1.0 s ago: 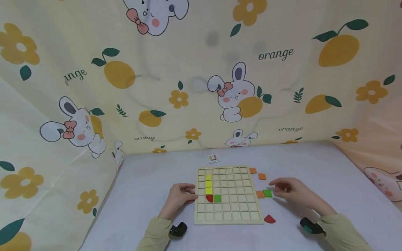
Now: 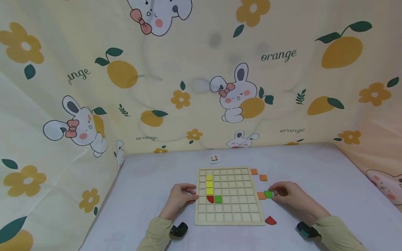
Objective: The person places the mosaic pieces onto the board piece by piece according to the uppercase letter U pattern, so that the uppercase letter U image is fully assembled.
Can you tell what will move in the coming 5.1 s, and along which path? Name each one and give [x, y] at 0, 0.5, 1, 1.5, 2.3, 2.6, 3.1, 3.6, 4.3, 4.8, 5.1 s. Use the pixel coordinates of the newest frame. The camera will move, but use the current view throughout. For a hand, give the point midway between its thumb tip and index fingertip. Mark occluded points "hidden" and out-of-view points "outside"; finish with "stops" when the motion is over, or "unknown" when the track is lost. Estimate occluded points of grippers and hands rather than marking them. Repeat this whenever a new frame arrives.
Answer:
green square tile: [269, 195] [268, 191] [250, 187] [233, 193] [227, 198] stops
right hand: [273, 195] [272, 191] [255, 188] [239, 193] [232, 198] [232, 198] [231, 198] [235, 194] [266, 203] [273, 217] [273, 217]

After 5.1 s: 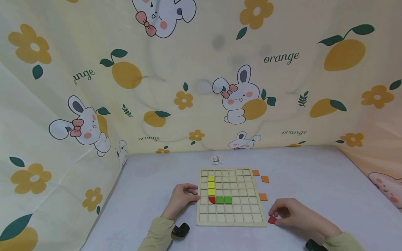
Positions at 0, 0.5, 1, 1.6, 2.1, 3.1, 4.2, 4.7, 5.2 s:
red quarter-circle tile: [272, 220] [272, 209] [272, 208] [272, 208] [273, 207] [247, 199] [236, 199] stops
right hand: [275, 218] [275, 206] [275, 209] [274, 208] [275, 207] [251, 199] [240, 200] stops

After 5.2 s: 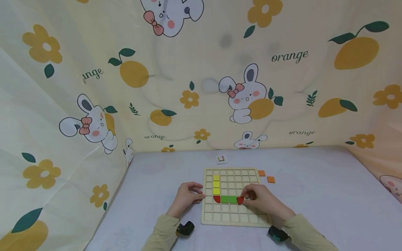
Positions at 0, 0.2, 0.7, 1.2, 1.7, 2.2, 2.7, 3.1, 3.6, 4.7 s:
orange square tile: [269, 198] [269, 198] [269, 198] [269, 198] [269, 198] [269, 198] [269, 198] [269, 198] [269, 198] [261, 192]
right hand: [245, 199] [244, 200] [242, 200] [242, 200] [242, 199] [256, 188] [277, 190] [275, 197] [273, 199] [265, 192]

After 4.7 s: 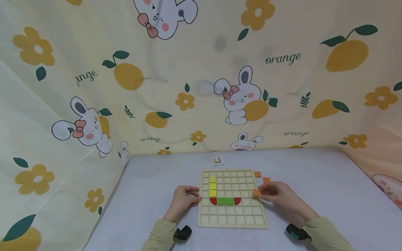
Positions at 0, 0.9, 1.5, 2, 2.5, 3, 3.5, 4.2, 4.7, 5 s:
orange square tile: [257, 193] [255, 190] [239, 193] stops
right hand: [261, 193] [261, 191] [245, 193] [242, 192] [243, 192] [242, 192] [243, 192] [266, 179] [272, 179] [271, 179]

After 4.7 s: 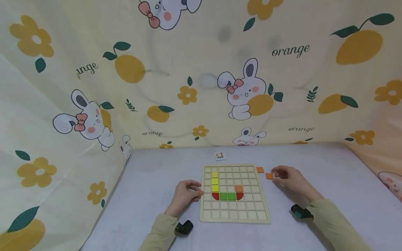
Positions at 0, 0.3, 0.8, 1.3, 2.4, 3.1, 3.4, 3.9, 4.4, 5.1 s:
orange square tile: [269, 176] [270, 176] [270, 175] [264, 173] [240, 181] stops
right hand: [275, 176] [274, 176] [275, 176] [268, 174] [246, 181] [244, 181] [244, 180] [245, 181] [253, 175] [267, 170]

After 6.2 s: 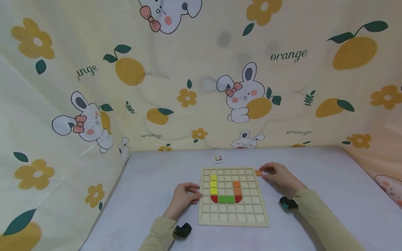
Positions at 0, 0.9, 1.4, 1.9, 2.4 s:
orange square tile: [259, 173] [256, 168] [242, 173] [238, 178] [236, 177]
right hand: [264, 173] [261, 169] [247, 174] [243, 178] [241, 177]

